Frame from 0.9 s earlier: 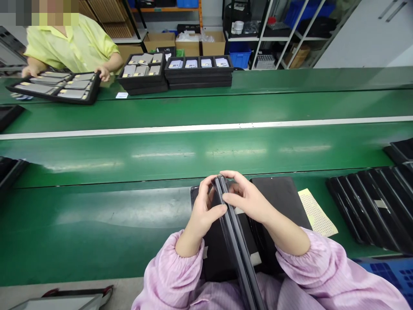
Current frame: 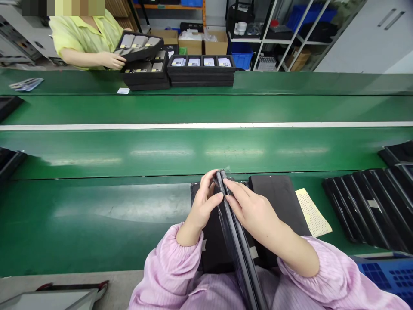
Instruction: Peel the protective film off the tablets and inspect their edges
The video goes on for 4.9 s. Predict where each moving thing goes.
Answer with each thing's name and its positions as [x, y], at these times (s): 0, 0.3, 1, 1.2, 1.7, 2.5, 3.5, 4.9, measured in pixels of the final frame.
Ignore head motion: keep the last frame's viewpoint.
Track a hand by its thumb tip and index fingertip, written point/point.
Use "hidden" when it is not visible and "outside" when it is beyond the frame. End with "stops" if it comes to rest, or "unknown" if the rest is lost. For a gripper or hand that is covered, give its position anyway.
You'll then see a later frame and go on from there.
black tablet with protective film: [235, 245] [235, 247] [239, 227] [257, 231] [281, 218] [281, 218] [281, 218] [249, 223]
black tablet with protective film: [243, 244] [243, 245] [269, 223] [312, 218] [353, 231] [323, 243] [311, 242] [216, 266]
left hand: [222, 193]/[218, 171] [218, 185]/[218, 172] [225, 168]/[218, 163] [245, 166]/[235, 162] [297, 189]/[281, 179] [289, 204]/[274, 202] [331, 207]/[318, 192] [189, 186]/[184, 177]
right hand: [231, 193]/[223, 181] [230, 194]/[222, 181] [274, 191]/[273, 166] [338, 200]/[343, 175] outside [361, 269]/[334, 217] [299, 279]/[295, 223] [255, 212]/[261, 197]

